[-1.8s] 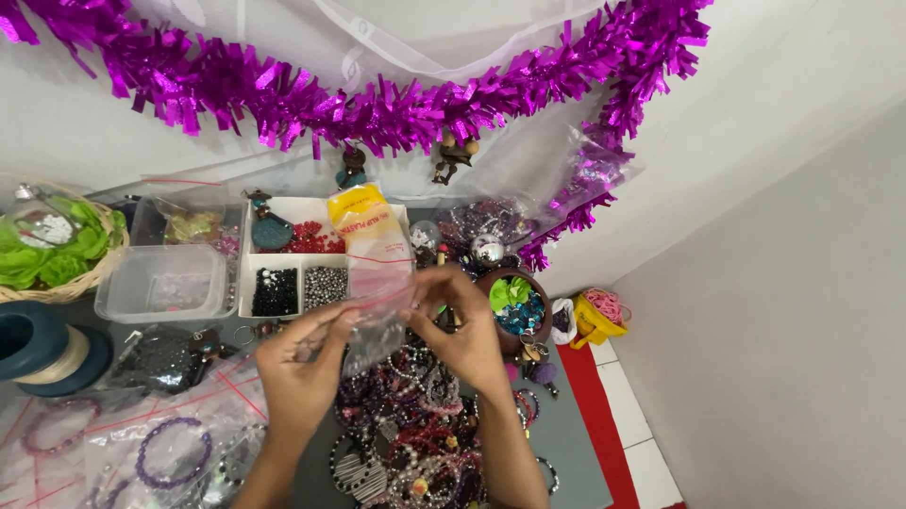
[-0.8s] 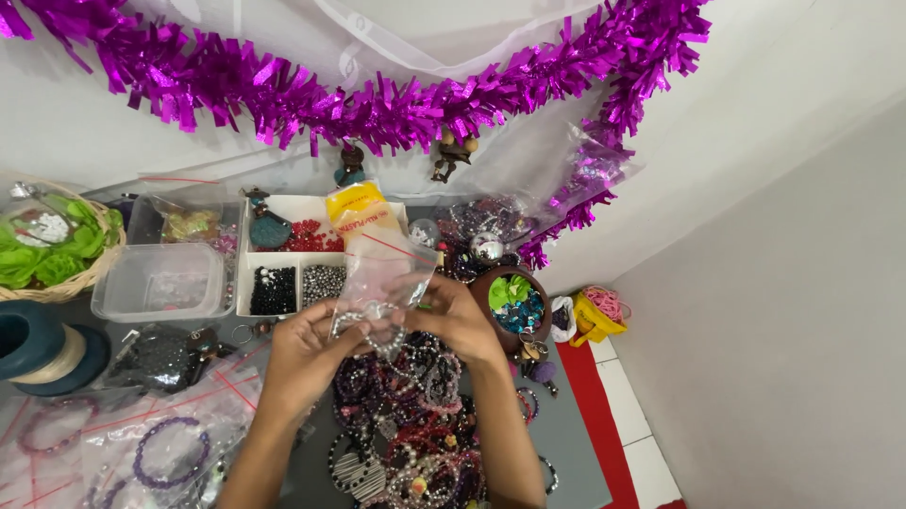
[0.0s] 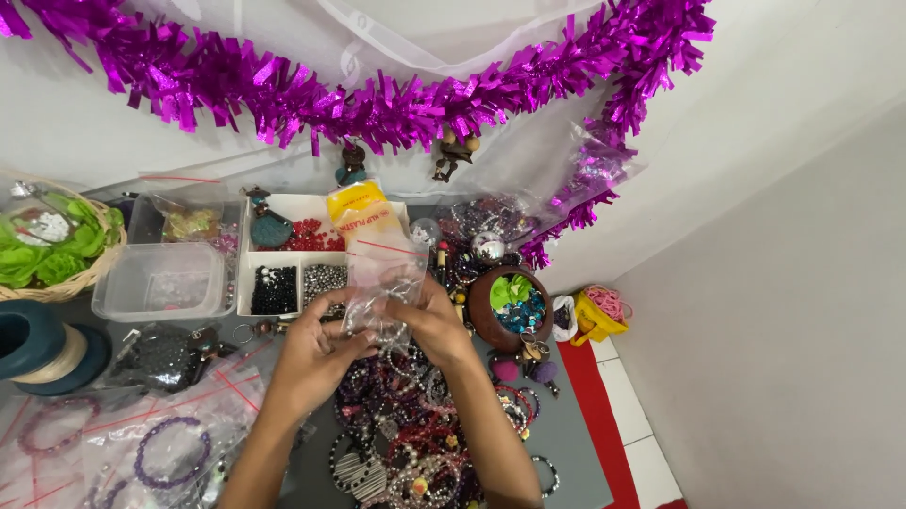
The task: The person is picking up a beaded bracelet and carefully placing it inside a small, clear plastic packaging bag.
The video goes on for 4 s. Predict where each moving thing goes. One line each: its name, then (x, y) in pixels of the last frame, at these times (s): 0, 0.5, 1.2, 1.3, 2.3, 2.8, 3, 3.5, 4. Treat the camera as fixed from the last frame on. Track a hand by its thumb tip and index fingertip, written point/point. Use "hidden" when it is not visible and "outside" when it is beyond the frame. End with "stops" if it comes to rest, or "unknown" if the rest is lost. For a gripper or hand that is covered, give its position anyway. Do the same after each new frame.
clear zip bag with silver bead bracelet: (382, 297) (381, 291) (342, 299) (340, 297) (346, 304) (362, 310) (361, 310) (378, 324) (383, 317)
left hand: (374, 344)/(363, 294) (376, 343)/(362, 290) (356, 314)/(344, 295) (349, 311)/(333, 292) (349, 302)/(343, 292) (368, 310)/(362, 301) (359, 309)/(360, 299) (383, 337)/(377, 303) (389, 369)/(384, 317)
right hand: (378, 306)/(383, 291) (376, 308)/(386, 279) (370, 328)/(373, 290) (377, 316)/(378, 304) (383, 327)/(383, 312) (380, 304)/(384, 292) (375, 303)/(382, 293) (397, 283)/(395, 281) (414, 270)/(414, 271)

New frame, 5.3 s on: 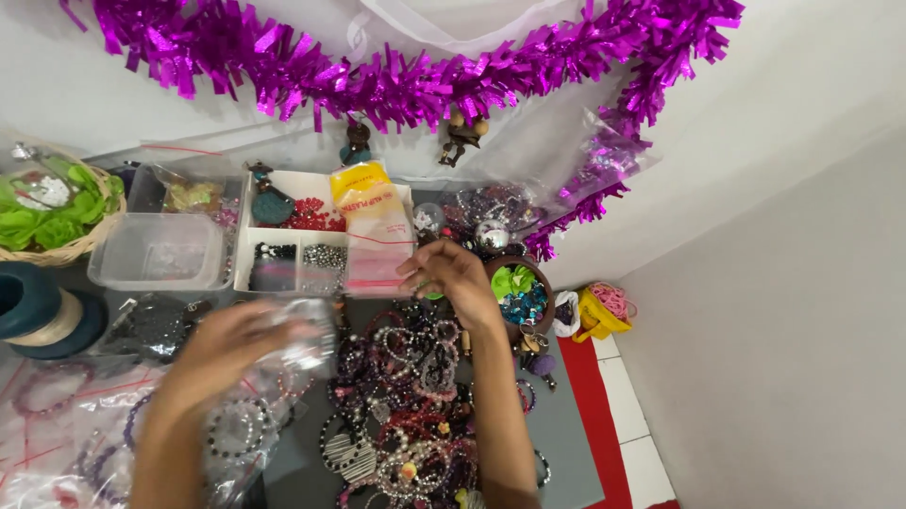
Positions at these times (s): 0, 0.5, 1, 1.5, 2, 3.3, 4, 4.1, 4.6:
clear zip bag with silver bead bracelet: (294, 339) (133, 429) (142, 410) stops
clear zip bag with red stripe: hidden hidden hidden (378, 269) (371, 285) (376, 289) (374, 276) (377, 278) (369, 292)
left hand: (308, 334)/(306, 322) (118, 417)/(112, 439) (134, 417)/(54, 410) (137, 397)/(68, 371) (374, 314)/(356, 292) (359, 311)/(358, 323) (333, 304)/(318, 242) (332, 291)/(329, 277) (389, 348)/(354, 235)
right hand: (421, 259)/(415, 256) (436, 250)/(429, 254) (396, 281)/(392, 264) (398, 267)/(394, 267) (383, 311)/(384, 304) (401, 282)/(400, 284) (407, 302)/(408, 273) (407, 300)/(411, 271) (397, 311)/(402, 291)

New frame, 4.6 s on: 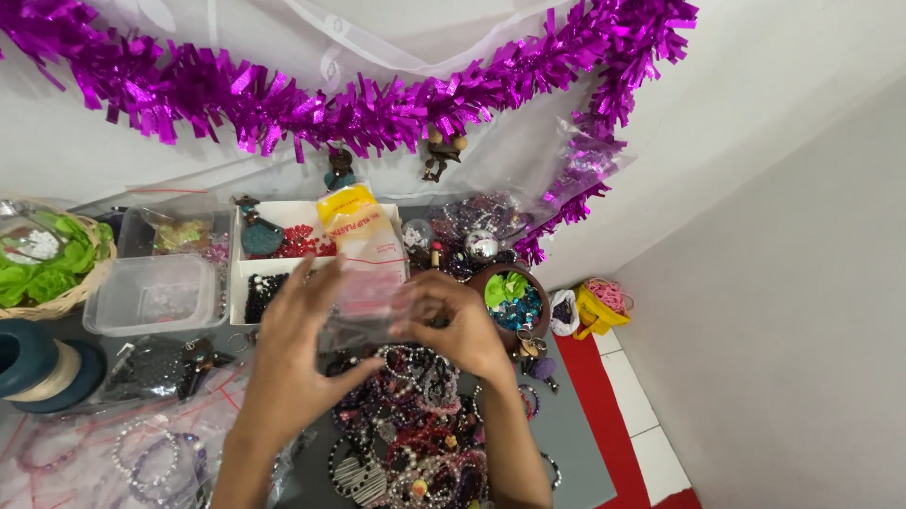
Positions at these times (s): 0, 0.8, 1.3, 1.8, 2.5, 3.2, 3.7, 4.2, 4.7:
clear zip bag with red stripe: (362, 314) (325, 325) (321, 327) (331, 327) (338, 329) (352, 333) (349, 337) (350, 336) (361, 343)
black and silver bead bracelet: hidden hidden hidden hidden (435, 350) (406, 302) (428, 292) (418, 300) (393, 310)
left hand: (387, 367)/(343, 260) (361, 337)/(335, 271) (355, 337)/(334, 276) (360, 343)/(338, 281) (364, 345)/(344, 285) (377, 362)/(356, 291) (375, 359)/(357, 289) (375, 360)/(357, 291) (385, 364)/(366, 300)
right hand: (392, 330)/(395, 310) (427, 322)/(433, 324) (418, 324)/(420, 336) (432, 385)/(434, 364) (430, 343)/(423, 346) (436, 287)/(423, 284) (441, 282)/(437, 274) (423, 303)/(403, 272) (412, 302)/(380, 288)

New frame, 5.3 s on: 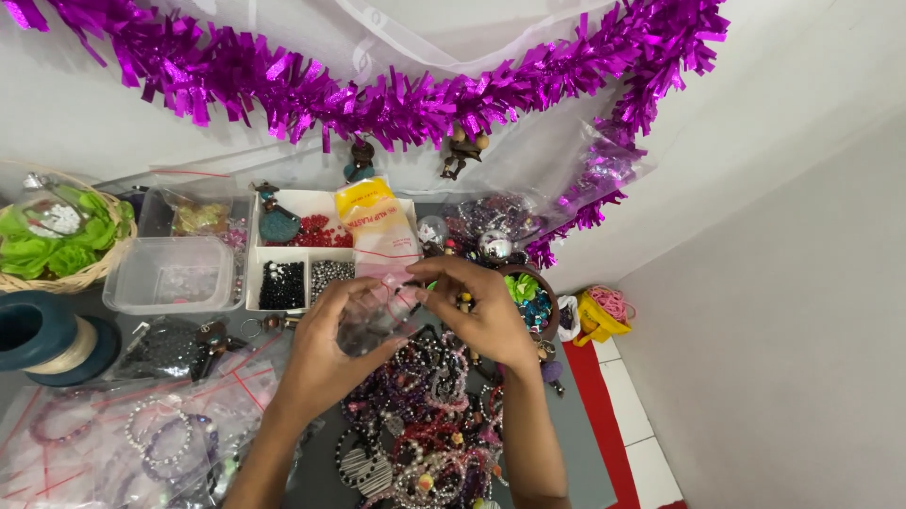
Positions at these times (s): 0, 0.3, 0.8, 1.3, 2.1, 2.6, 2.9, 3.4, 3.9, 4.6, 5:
clear zip bag with red stripe: (377, 317) (371, 318) (385, 305) (385, 280) (396, 296) (391, 298) (396, 276) (389, 333) (388, 305) (399, 292) (381, 291)
black and silver bead bracelet: (399, 301) (371, 325) (377, 325) (373, 294) (374, 303) (369, 299) (393, 276) (368, 344) (364, 314) (373, 302) (358, 300)
left hand: (403, 343)/(379, 284) (404, 341)/(376, 283) (360, 325)/(364, 312) (363, 316)/(346, 284) (356, 323)/(339, 284) (343, 299)/(326, 278) (327, 274)/(367, 288) (351, 310)/(381, 300) (372, 320)/(373, 281) (352, 308)/(350, 301) (334, 304)/(335, 302)
right hand: (417, 296)/(408, 274) (403, 324)/(398, 309) (425, 276)/(427, 264) (438, 263)/(452, 237) (435, 275)/(439, 260) (434, 280)/(438, 267) (440, 278)/(446, 265) (446, 329)/(440, 340) (440, 286)/(434, 266) (439, 272)/(440, 256) (428, 279)/(425, 265)

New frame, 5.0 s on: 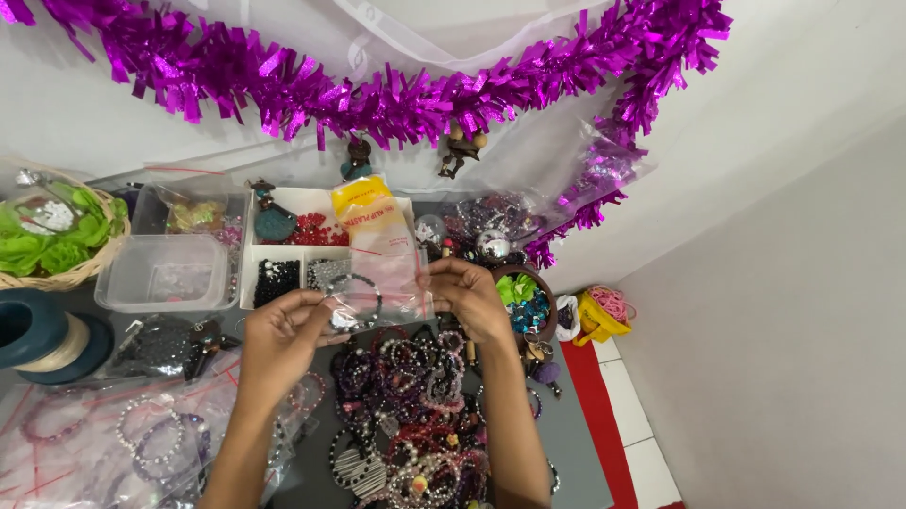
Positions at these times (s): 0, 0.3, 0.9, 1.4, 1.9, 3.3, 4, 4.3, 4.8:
clear zip bag with red stripe: (375, 294) (382, 296) (394, 344) (381, 340) (380, 339) (390, 328) (374, 323) (373, 330) (376, 333)
black and silver bead bracelet: (353, 303) (362, 310) (398, 352) hidden hidden hidden hidden hidden hidden
left hand: (327, 306)/(329, 304) (343, 319)/(348, 312) (382, 328)/(381, 314) (367, 323)/(375, 324) (375, 328)/(373, 319) (356, 322)/(357, 317) (385, 334)/(373, 286) (355, 324)/(354, 311) (369, 323)/(373, 318)
right hand: (424, 282)/(421, 267) (428, 275)/(431, 262) (403, 320)/(396, 315) (385, 323)/(385, 323) (387, 320)/(384, 318) (399, 335)/(403, 303) (395, 319)/(373, 303) (387, 321)/(399, 280) (384, 322)/(384, 313)

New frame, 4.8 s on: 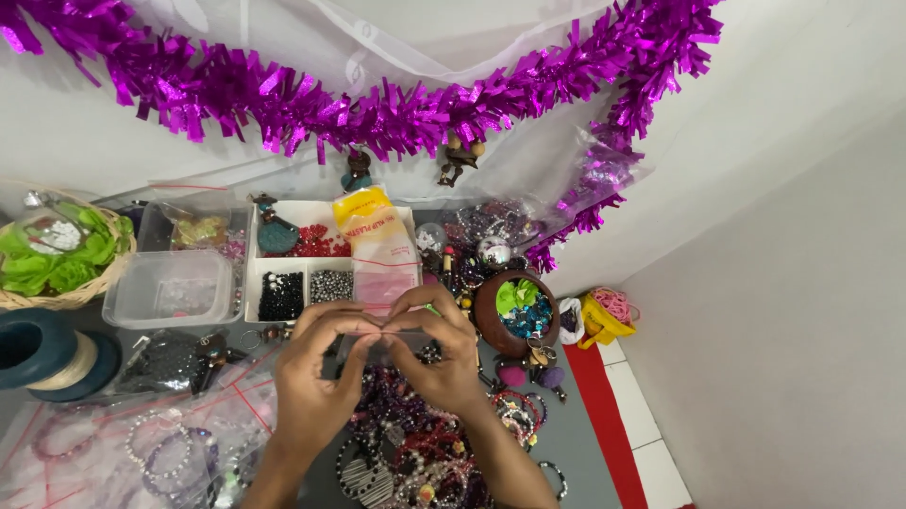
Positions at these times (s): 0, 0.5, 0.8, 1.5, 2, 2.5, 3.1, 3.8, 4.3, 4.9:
clear zip bag with red stripe: (379, 344) (380, 345) (380, 346) (376, 336) (373, 321) (262, 382) (144, 442) (141, 405) stops
black and silver bead bracelet: hidden hidden hidden hidden (343, 322) (229, 393) (120, 445) (126, 403) stops
left hand: (372, 334)/(376, 329) (374, 338)/(377, 333) (370, 336)/(368, 330) (351, 337)/(350, 326) (331, 348)/(333, 333) (203, 408)/(208, 373) (78, 436)/(80, 401) (312, 343)/(317, 313) (371, 333)/(365, 328) (379, 332)/(377, 320)
right hand: (387, 332)/(386, 324) (390, 332)/(391, 326) (389, 326)/(391, 325) (417, 326)/(408, 321) (448, 301)/(438, 305) (456, 295)/(452, 296) (403, 301)/(396, 288) (433, 285)/(425, 282) (363, 344)/(372, 341) (372, 335)/(377, 333)

